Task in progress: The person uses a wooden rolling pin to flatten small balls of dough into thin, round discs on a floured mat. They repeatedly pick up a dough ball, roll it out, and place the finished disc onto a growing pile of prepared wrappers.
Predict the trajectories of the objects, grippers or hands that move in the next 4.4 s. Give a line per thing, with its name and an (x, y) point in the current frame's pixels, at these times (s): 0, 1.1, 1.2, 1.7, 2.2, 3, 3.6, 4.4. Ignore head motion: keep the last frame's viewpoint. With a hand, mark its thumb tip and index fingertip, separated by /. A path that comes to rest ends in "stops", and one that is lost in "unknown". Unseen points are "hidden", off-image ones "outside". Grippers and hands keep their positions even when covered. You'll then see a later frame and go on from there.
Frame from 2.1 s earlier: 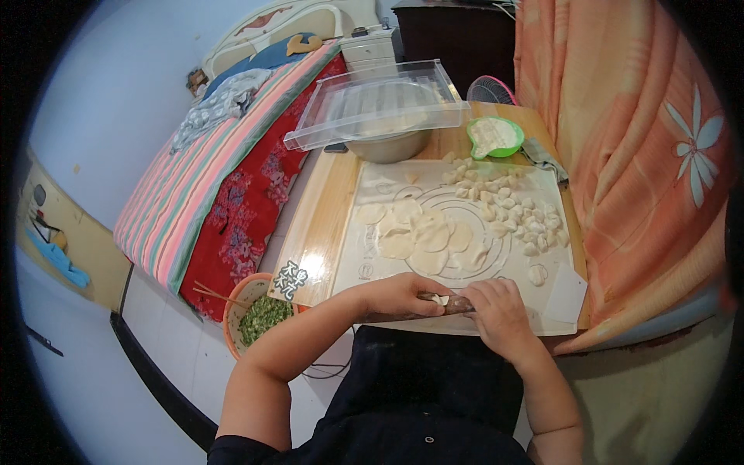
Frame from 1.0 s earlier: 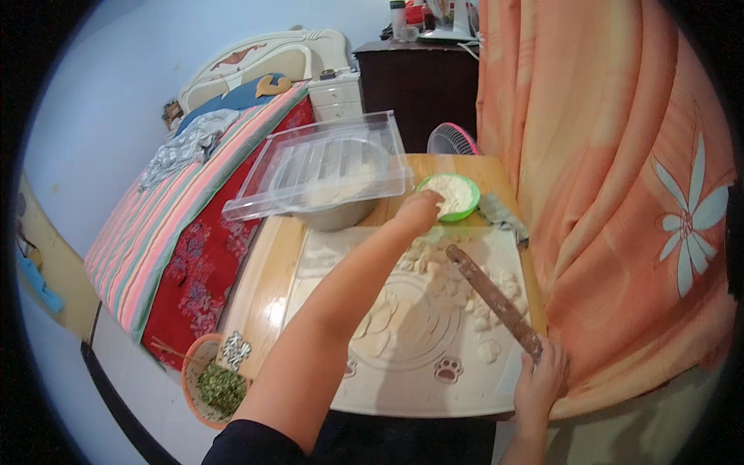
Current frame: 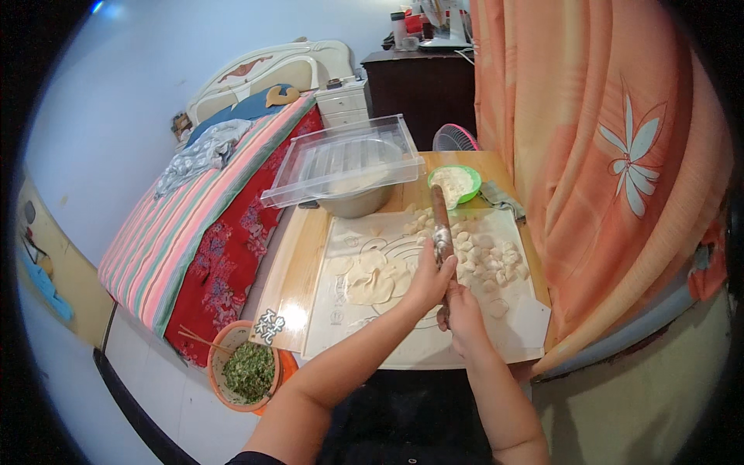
wooden rolling pin: (443, 246) (444, 287) (457, 286) (472, 292) (471, 296) (455, 308) (440, 308) (417, 310)
piece of dough: (377, 230) (377, 230) (377, 230) (377, 230) (375, 230) (381, 261) (380, 322) (370, 323)
left hand: (448, 253)/(438, 237) (402, 304)/(401, 287) (392, 340)/(396, 314) (429, 325)/(435, 299) (372, 238)/(372, 228) (377, 267)/(380, 258) (374, 329)/(380, 324) (377, 329)/(374, 307)
right hand: (449, 282)/(439, 290) (463, 308)/(445, 322) (478, 309)/(458, 324) (494, 323)/(472, 335) (494, 331)/(475, 345) (477, 344)/(462, 357) (464, 339)/(450, 352) (442, 343)/(441, 357)

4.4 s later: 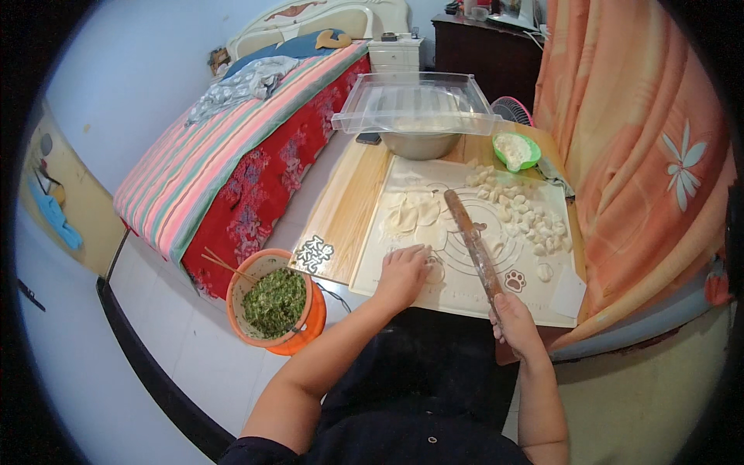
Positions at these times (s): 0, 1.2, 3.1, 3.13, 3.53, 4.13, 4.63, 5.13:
wooden rolling pin: (478, 257) (440, 272) (419, 262) (420, 268) (417, 289) (409, 291) (461, 297) (478, 299)
piece of dough: (423, 265) hidden (419, 280) (419, 280) (404, 279) (405, 268) (433, 228) hidden
left hand: (428, 272)/(428, 250) (412, 274)/(404, 242) (394, 242)/(380, 219) (393, 253)/(381, 229) (408, 280)/(409, 269) (402, 273)/(402, 260) (435, 228)/(435, 222) (487, 259)/(483, 248)
right hand: (497, 293)/(491, 309) (466, 282)/(480, 253) (447, 248)/(464, 220) (447, 261)/(462, 231) (449, 303)/(456, 279) (443, 301)/(447, 281) (496, 315)/(504, 294) (506, 318)/(517, 296)

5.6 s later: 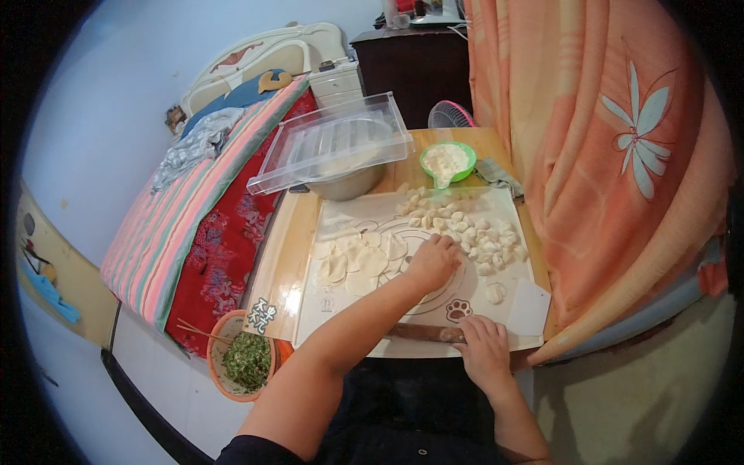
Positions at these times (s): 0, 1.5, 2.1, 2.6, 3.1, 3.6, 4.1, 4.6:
wooden rolling pin: (427, 332) (369, 311) (369, 299) (369, 331) (358, 330) (359, 337) (365, 330) (400, 332)
piece of dough: (451, 253) hidden (377, 316) (363, 319) (361, 319) (359, 319) (365, 307) (382, 263)
left hand: (451, 265)/(456, 249) (345, 298)/(335, 274) (341, 289)/(319, 264) (362, 325)/(366, 317) (337, 329)/(318, 303) (335, 345)/(323, 317) (356, 306)/(357, 297) (385, 269)/(386, 256)
right hand: (455, 346)/(462, 323) (395, 317)/(405, 288) (391, 286)/(408, 255) (404, 340)/(404, 318) (382, 325)/(390, 289) (393, 354)/(397, 313) (399, 333)/(399, 308) (441, 341)/(444, 319)

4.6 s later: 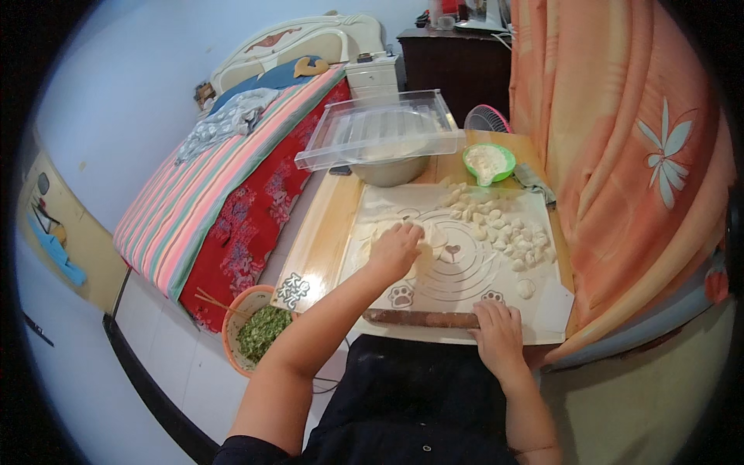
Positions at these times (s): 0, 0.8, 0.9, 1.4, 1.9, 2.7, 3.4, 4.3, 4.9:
wooden rolling pin: (432, 319) (482, 311) (481, 303) (433, 288) (420, 303) (401, 307) (404, 323) (410, 309) (420, 303)
piece of dough: hidden (411, 282) (411, 297) hidden hidden (401, 306) (411, 309) (399, 310) (399, 310)
left hand: (421, 256)/(422, 245) (415, 284)/(415, 274) (414, 299)/(416, 287) (405, 328)/(409, 296) (389, 306)/(374, 274) (417, 317)/(424, 295) (417, 299)/(422, 291) (383, 302)/(384, 283) (406, 308)/(394, 274)
right hand: (470, 330)/(476, 308) (521, 340)/(530, 320) (518, 336)/(527, 317) (468, 317)/(478, 298) (438, 308)/(456, 274) (439, 320)/(439, 302) (444, 333)/(440, 315) (449, 321)/(445, 299) (451, 308)/(458, 273)

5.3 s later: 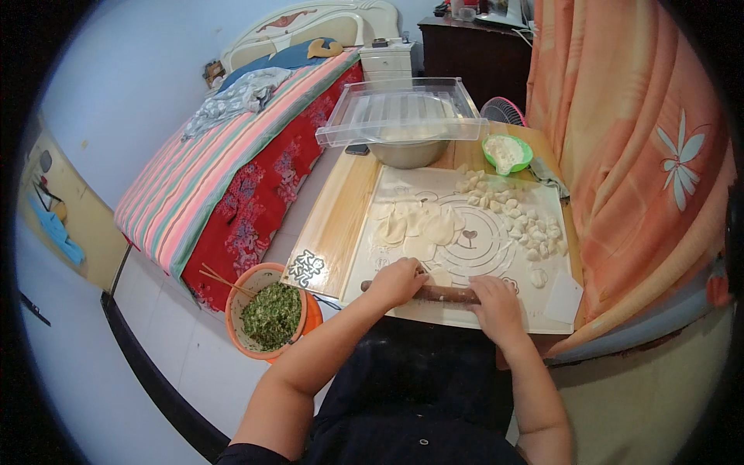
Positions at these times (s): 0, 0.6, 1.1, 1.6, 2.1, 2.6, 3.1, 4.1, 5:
wooden rolling pin: (432, 293) (459, 297) (459, 302) (487, 306) (488, 289) (480, 283) (462, 279) (428, 291) (428, 306)
piece of dough: (436, 278) (448, 251) (440, 235) (433, 222) hidden hidden hidden hidden hidden
piece of dough: hidden hidden (455, 179) (430, 252) (436, 264) (441, 276) (436, 286) stops
left hand: (423, 279)/(418, 273) (439, 244)/(440, 242) (461, 195)/(458, 188) (435, 261)/(437, 254) (448, 308)/(449, 277) (439, 285)/(443, 272) (417, 299)/(424, 283) (406, 291)/(389, 262) (443, 272)/(441, 270)
right hand: (471, 307)/(472, 285) (499, 316)/(504, 295) (495, 318)/(501, 295) (524, 328)/(533, 310) (519, 328)/(530, 311) (511, 319)/(524, 302) (496, 310)/(506, 292) (459, 299)/(467, 273) (471, 322)/(473, 303)

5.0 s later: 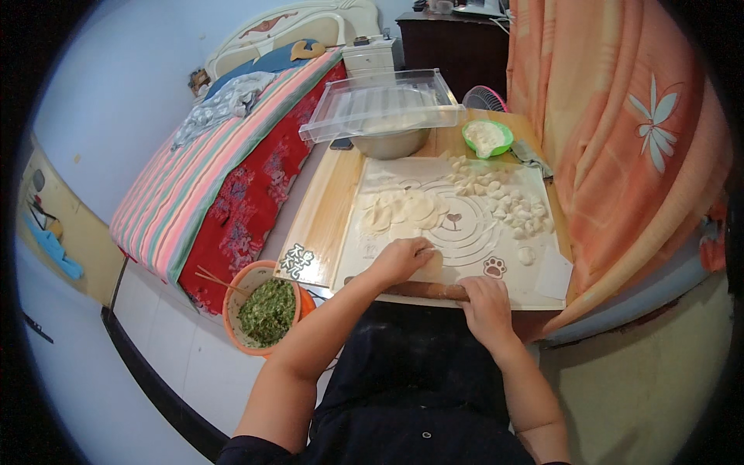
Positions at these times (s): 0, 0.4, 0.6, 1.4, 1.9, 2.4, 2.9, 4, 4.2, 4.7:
wooden rolling pin: (420, 289) (432, 281) (427, 259) (419, 287) (438, 288) (454, 287) (455, 282) (500, 257) (504, 251) (493, 254)
piece of dough: (428, 265) (436, 268) (436, 268) (436, 268) (450, 261) hidden hidden hidden hidden hidden
piece of dough: hidden hidden hidden hidden hidden (454, 172) (442, 197) (464, 258) (460, 257) (413, 261)
left hand: (433, 256)/(431, 254) (408, 264)/(413, 252) (407, 240)/(394, 218) (423, 278)/(424, 255) (452, 256)/(448, 251) (458, 192)/(460, 180) (444, 208)/(441, 200) (466, 262)/(465, 254) (462, 260)/(461, 255) (409, 276)/(413, 261)
right hand: (463, 303)/(464, 284) (464, 291)/(465, 267) (448, 246)/(457, 221) (455, 317)/(462, 283) (474, 304)/(478, 285) (495, 306)/(500, 286) (494, 301)/(499, 283) (525, 307)/(535, 292) (527, 306)/(535, 291) (521, 306)/(528, 291)

